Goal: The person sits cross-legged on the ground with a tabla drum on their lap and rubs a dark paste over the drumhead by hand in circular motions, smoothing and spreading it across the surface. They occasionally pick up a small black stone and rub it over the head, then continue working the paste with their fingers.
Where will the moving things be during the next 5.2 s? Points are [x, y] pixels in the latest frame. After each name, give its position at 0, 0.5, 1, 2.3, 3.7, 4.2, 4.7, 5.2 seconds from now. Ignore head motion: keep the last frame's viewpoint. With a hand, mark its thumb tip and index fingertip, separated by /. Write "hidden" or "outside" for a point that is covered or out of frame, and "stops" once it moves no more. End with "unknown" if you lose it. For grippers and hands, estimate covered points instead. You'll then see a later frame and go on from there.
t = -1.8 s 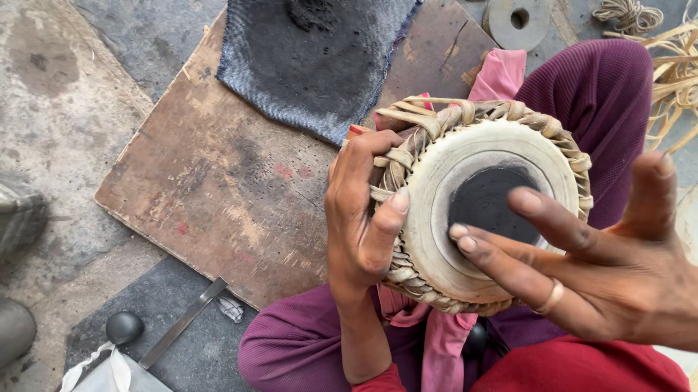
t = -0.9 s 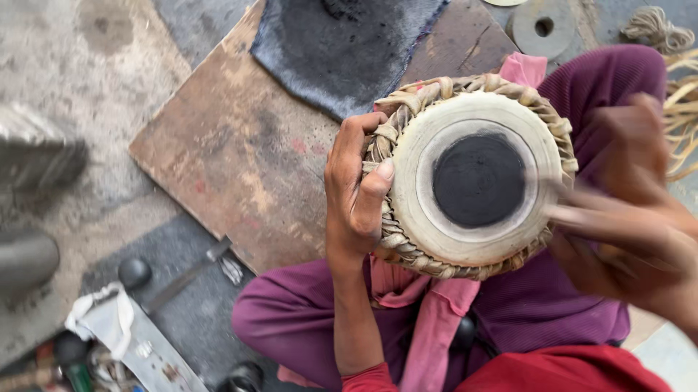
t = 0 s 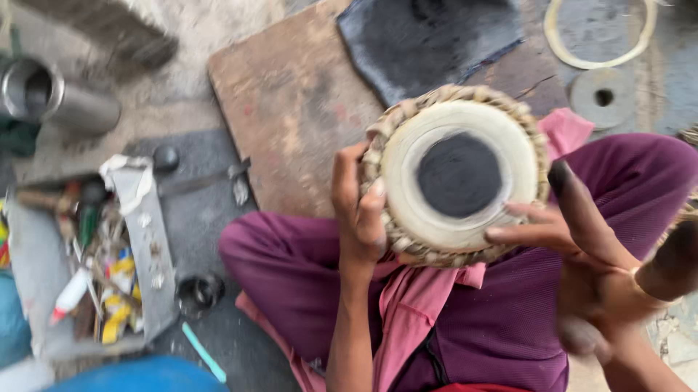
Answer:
thin metal scraper blade: [204, 179] [204, 179] [200, 186] outside outside outside [578, 246] [478, 137]
left hand: [375, 187]/[373, 146] [284, 150]/[265, 137] [257, 177]/[235, 152] [535, 328]/[521, 318] [531, 272]/[577, 277] [420, 281]/[433, 265] [475, 265]/[476, 240] [358, 207]/[368, 179]
right hand: [474, 261]/[487, 201] [477, 251]/[473, 216] [499, 288]/[554, 234] [602, 357]/[615, 306] [575, 202]/[586, 172] [612, 68]/[580, 82] [585, 234]/[607, 229] [557, 178]/[572, 181]

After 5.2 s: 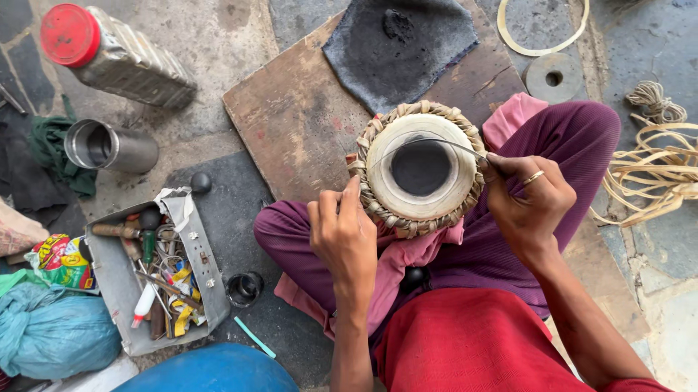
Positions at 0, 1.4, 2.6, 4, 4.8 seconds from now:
thin metal scraper blade: [423, 139] [410, 141] [403, 145] [515, 76] [439, 133]
left hand: [353, 199]/[356, 178] [378, 224]/[375, 187] [370, 222]/[370, 186] [447, 216]/[446, 195] [423, 223]/[424, 204]
right hand: [495, 157]/[503, 158] [486, 137]/[470, 136] [490, 135]/[476, 133] [485, 181]/[474, 172] [474, 42]/[464, 34]

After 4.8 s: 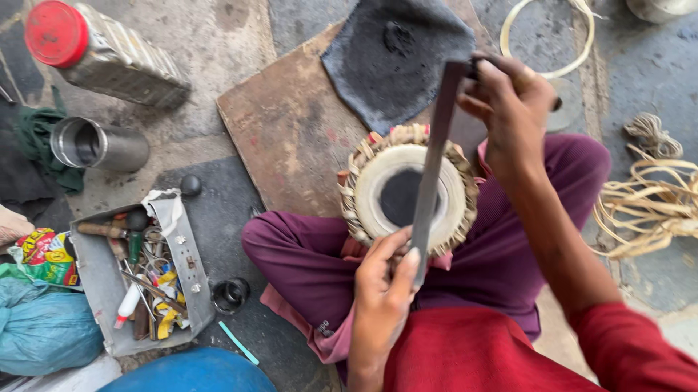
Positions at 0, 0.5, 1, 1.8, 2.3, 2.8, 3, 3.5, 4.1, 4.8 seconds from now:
thin metal scraper blade: [435, 163] [288, 179] [318, 170] [309, 163] stops
blue-grey stained cloth: [395, 60] [395, 60] [395, 60] [393, 49] [380, 65] [377, 91] stops
left hand: [414, 255]/[416, 232] [307, 249]/[311, 231] [334, 188]/[335, 179] [278, 219]/[265, 220] [275, 216]/[261, 220] [361, 166]/[343, 143] [367, 160]/[364, 138] [358, 160]/[365, 140] stops
right hand: [477, 68]/[468, 58] [382, 6]/[393, 13] [460, 57]/[463, 46] [402, 8]/outside [422, 96]/[402, 81] [430, 244]/[417, 205] [423, 236]/[412, 197] [416, 235]/[405, 194] [429, 233]/[420, 195] [425, 235]/[415, 199]

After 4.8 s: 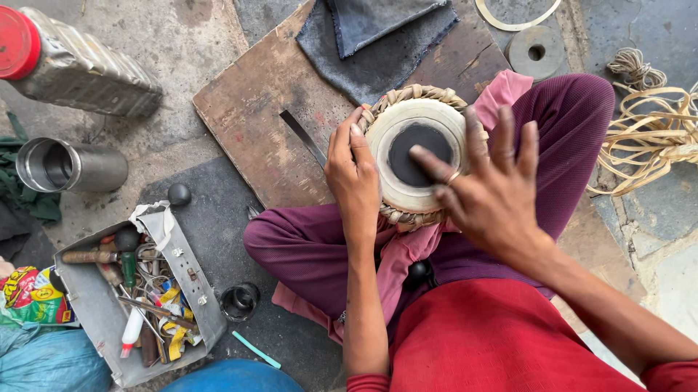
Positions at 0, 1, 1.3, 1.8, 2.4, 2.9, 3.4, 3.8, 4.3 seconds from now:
left hand: [352, 129]/[360, 108] [353, 130]/[343, 128] stops
right hand: [435, 195]/[420, 159] [421, 203]/[408, 162] [439, 179]/[421, 146] [426, 179]/[408, 145] [432, 186]/[420, 142] [428, 206]/[418, 154] [432, 203]/[422, 154] [435, 207]/[428, 162] [425, 200]/[423, 148]

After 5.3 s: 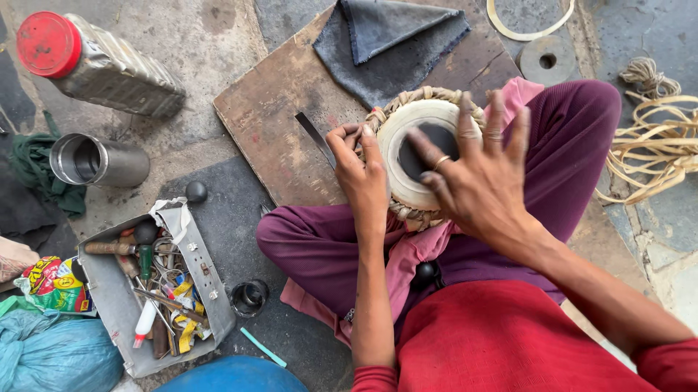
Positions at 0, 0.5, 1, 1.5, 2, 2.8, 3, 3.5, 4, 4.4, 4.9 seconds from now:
tabla drum: [423, 155] [423, 155] [424, 155] [425, 153] [366, 168] [386, 158] [388, 152] [384, 156] [407, 159] [413, 162] [430, 138]
left hand: [364, 132]/[357, 130] [361, 134]/[356, 130] [360, 136]/[355, 130] [473, 170]/[446, 124] [400, 123]/[380, 75] [412, 154]/[414, 112] [381, 124]/[375, 83] [428, 149]/[412, 121] [451, 216]/[449, 179] [454, 235]/[435, 207] [395, 164]/[369, 137]
right hand: [426, 185]/[418, 142] [418, 192]/[408, 151] [423, 199]/[420, 157] [502, 145]/[498, 111] [425, 136]/[413, 122] [447, 140]/[440, 135] [447, 136]/[440, 130] [460, 118]/[449, 133] [474, 138]/[460, 153] [495, 128]/[494, 127] [387, 138]/[365, 90]

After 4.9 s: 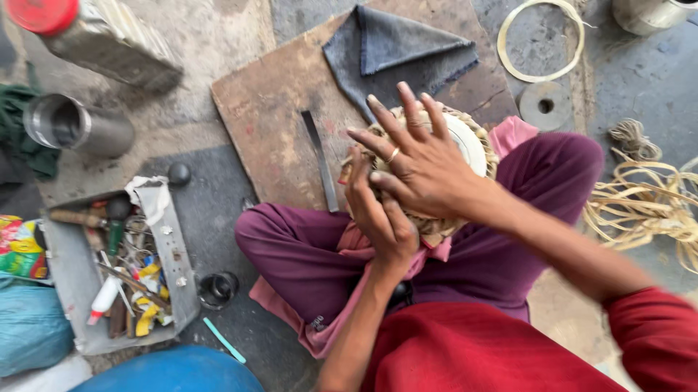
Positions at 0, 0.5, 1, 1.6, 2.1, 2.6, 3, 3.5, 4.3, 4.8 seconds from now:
tabla drum: [425, 169] [432, 165] [440, 162] [439, 164] [437, 168] [441, 167] [439, 166] [435, 172] [412, 192] [410, 191]
left hand: [387, 188]/[366, 156] [403, 178]/[374, 155] [414, 177]/[390, 162] [410, 183]/[387, 177] [408, 187]/[387, 184] [406, 186]/[388, 182] [407, 188]/[386, 182] [407, 190]/[386, 190] [413, 292]/[408, 267] [404, 306]/[404, 287]
right hand: [383, 158]/[370, 108] [398, 131]/[392, 82] [440, 123]/[446, 76] [442, 133]/[445, 85] [432, 107]/[433, 59] [436, 99]/[436, 60] [414, 106]/[398, 81] [415, 107]/[421, 97] [472, 137]/[438, 120] [473, 136]/[442, 125]

